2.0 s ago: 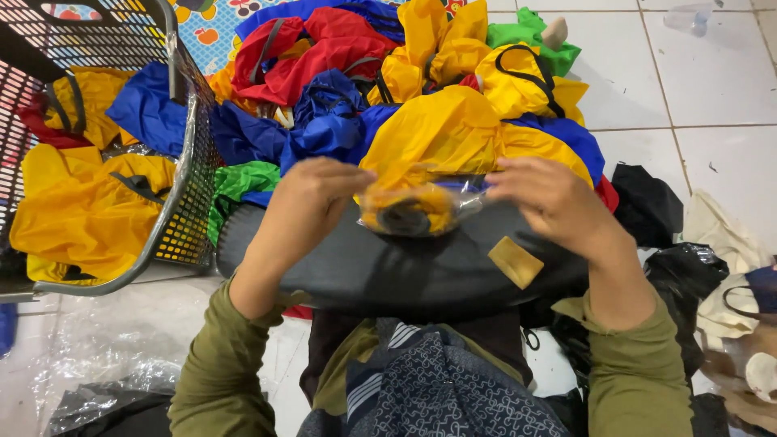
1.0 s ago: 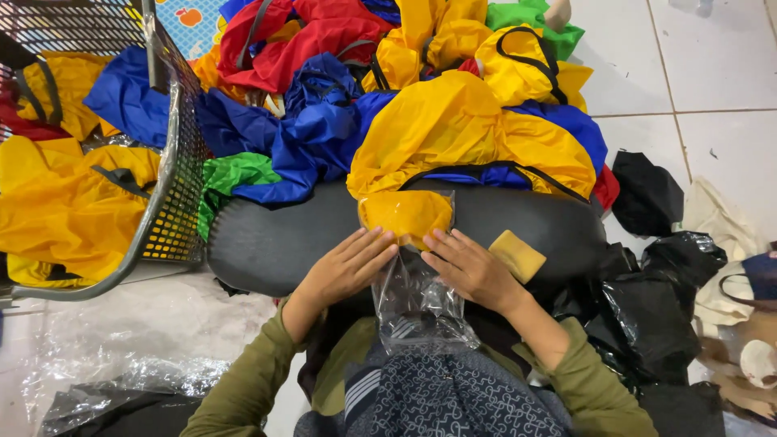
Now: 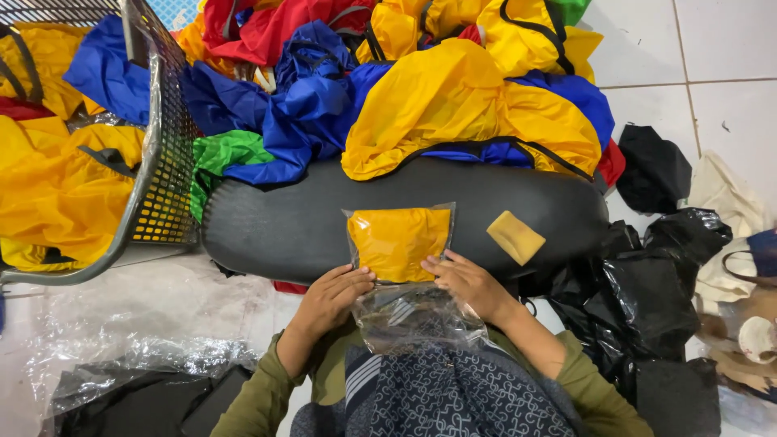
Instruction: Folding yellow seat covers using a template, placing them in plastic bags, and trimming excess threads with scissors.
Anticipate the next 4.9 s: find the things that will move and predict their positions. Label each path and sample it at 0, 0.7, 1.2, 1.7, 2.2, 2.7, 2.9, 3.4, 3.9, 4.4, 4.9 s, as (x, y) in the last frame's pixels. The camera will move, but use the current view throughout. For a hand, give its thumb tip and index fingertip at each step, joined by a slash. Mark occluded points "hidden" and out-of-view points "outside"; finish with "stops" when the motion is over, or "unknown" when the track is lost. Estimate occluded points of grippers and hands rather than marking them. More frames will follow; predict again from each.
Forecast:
folded yellow cover in clear bag: (399, 245) (405, 238) (409, 237) (405, 222) (395, 238) (405, 232) (414, 222) (409, 242) (409, 237) (407, 236) (413, 247)
left hand: (361, 294)/(373, 282) (349, 243)/(361, 240) (419, 255)/(429, 221) (416, 249)/(421, 218) (381, 229)/(340, 196) (375, 229)/(364, 188) (370, 239)/(381, 247) (373, 273)/(374, 270) (374, 260)/(369, 269) (369, 250)/(350, 228) (368, 258)/(377, 224)
right hand: (441, 292)/(438, 282) (453, 231)/(449, 238) (453, 233)/(453, 241) (407, 250)/(416, 207) (411, 241)/(436, 190) (443, 219)/(458, 172) (459, 248)/(459, 251) (449, 262)/(450, 257) (403, 297)/(395, 278) (393, 254)/(383, 221) (419, 292)/(419, 286)

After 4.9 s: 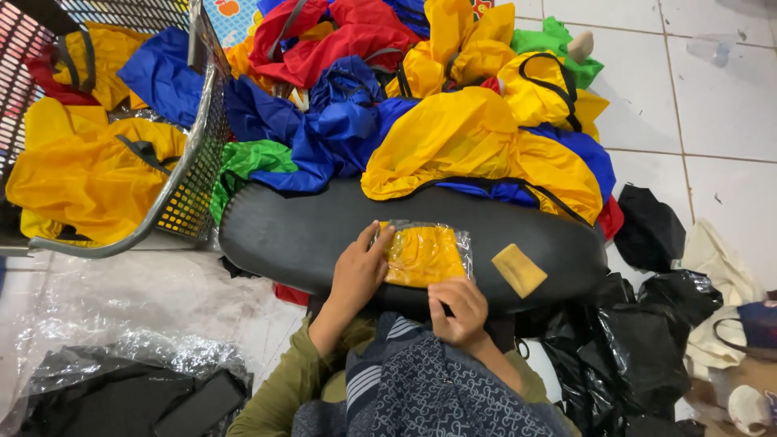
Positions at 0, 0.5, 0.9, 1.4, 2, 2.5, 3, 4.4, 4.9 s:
folded yellow cover in clear bag: (425, 255) (430, 266) (423, 263) (429, 268) (429, 266) (433, 272) (514, 283) (553, 290) (492, 262)
black plastic mailer bag: hidden hidden hidden (110, 393) (121, 390) (271, 239) (370, 196) (362, 210) (361, 200)
black smartphone: (202, 407) (202, 407) (202, 407) (204, 393) (264, 378) stops
left hand: (379, 261)/(392, 228) (388, 300)/(396, 271) (165, 394)/(124, 413) (177, 379)/(136, 403) (138, 394)/(145, 403) (330, 260)/(308, 279) (404, 252)/(395, 231) (445, 221)/(464, 190) (409, 233)/(402, 234)
right hand: (427, 298)/(427, 292) (431, 277)/(431, 262) (425, 275)/(428, 261) (428, 281)/(429, 269) (427, 281)/(429, 270) (424, 286)/(435, 270) (500, 300)/(512, 283) (541, 302)/(572, 286) (475, 276)/(503, 257)

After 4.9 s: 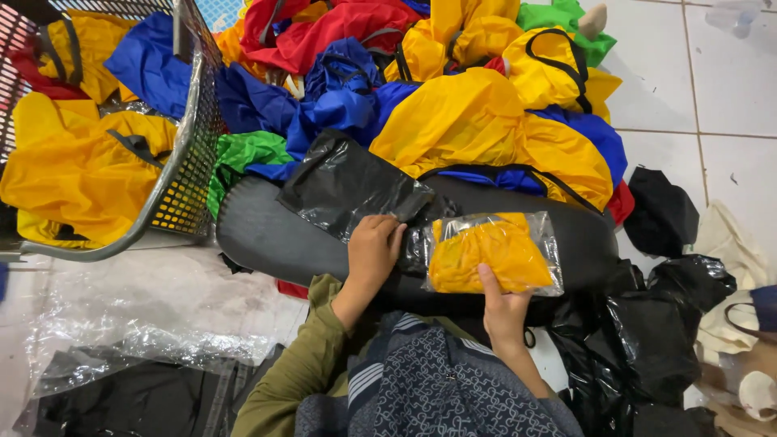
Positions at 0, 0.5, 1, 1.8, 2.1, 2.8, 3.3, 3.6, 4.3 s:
folded yellow cover in clear bag: (490, 255) (463, 253) (442, 254) hidden hidden hidden hidden hidden hidden
black plastic mailer bag: (356, 194) (352, 237) (344, 241) (341, 225) (352, 230) (438, 276) (421, 256) (422, 260) (417, 249)
left hand: (406, 227)/(398, 228) (413, 251)/(422, 239) (410, 258)/(421, 234) (410, 265)/(425, 242) (366, 302)/(390, 282) (368, 256)/(404, 234) (371, 310)/(397, 298) (389, 280)/(429, 262) (372, 292)/(403, 281)
right hand: (473, 269)/(502, 250) (443, 277)/(457, 264) (456, 264)/(467, 249) (417, 252)/(394, 252) (426, 249)/(441, 222) (473, 274)/(472, 266) (467, 302)/(445, 297) (443, 283)/(421, 274) (439, 307)/(427, 289)

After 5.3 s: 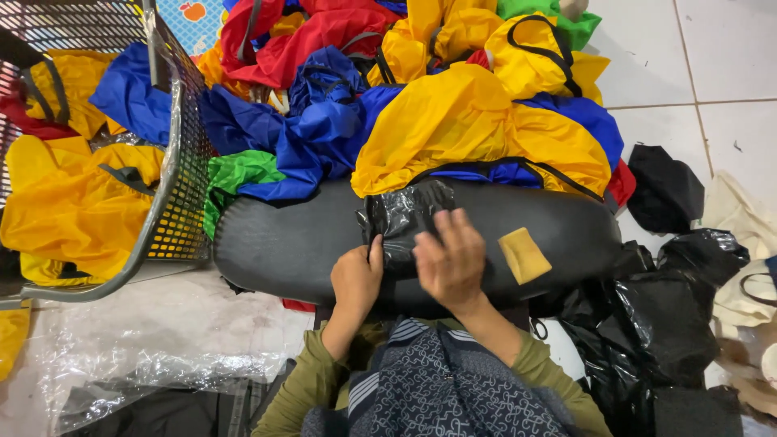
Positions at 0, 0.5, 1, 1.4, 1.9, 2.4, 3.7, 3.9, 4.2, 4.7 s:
black plastic mailer bag: (409, 225) (403, 220) (407, 235) (413, 248) (418, 245) (429, 249) (696, 331) stops
yellow seat cover with black trim: (471, 127) (471, 127) (471, 127) (471, 127) (471, 127) (471, 127) (471, 127) (471, 127) (482, 124) (458, 189)
left hand: (377, 239)/(369, 274) (415, 255)/(401, 209) (357, 283)/(333, 218) (399, 258)/(381, 218) (396, 249)/(389, 225) (391, 247)/(384, 219) (389, 222)/(385, 203) (399, 195)/(390, 170) (392, 194)/(393, 185) (357, 266)/(342, 247)
right hand: (417, 248)/(418, 231) (391, 272)/(382, 239) (391, 267)/(384, 228) (431, 243)/(459, 203) (394, 255)/(401, 216) (402, 257)/(411, 216) (650, 279)/(709, 265) (531, 247)/(554, 215) (484, 233)/(495, 207) (528, 192)/(520, 170)

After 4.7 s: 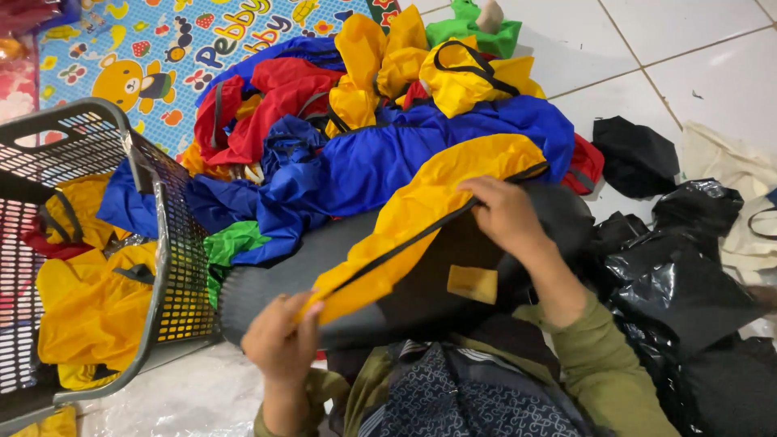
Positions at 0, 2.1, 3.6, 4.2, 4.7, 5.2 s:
yellow seat cover with black trim: (419, 218) (469, 266) (438, 254) (427, 245) stops
black-handled scissors: (558, 327) (558, 327) (611, 273) (456, 172) (445, 207) (444, 204)
left hand: (324, 306)/(308, 293) (430, 269)/(429, 271) (420, 199)/(425, 198) (400, 192)/(407, 198) (400, 194)/(402, 206) (405, 196)/(404, 209)
right hand: (474, 205)/(459, 189) (747, 314)/(740, 367) (618, 286)/(603, 283) (442, 187)/(443, 179) (436, 232)/(434, 189) (436, 211)/(430, 185)

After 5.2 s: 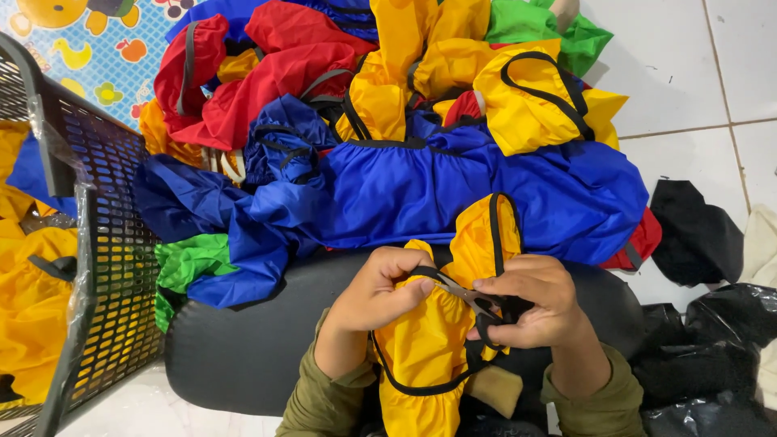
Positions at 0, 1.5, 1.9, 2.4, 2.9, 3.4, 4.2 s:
black-handled scissors: (478, 301) (475, 291) (476, 291) (475, 283) (477, 290) (475, 288) (474, 284)
right hand: (467, 317)/(470, 284) (476, 298)/(473, 277) (477, 299)/(472, 273) (481, 290)/(475, 268) (472, 308)/(479, 278) (473, 301)/(472, 274) (479, 297)/(474, 271)

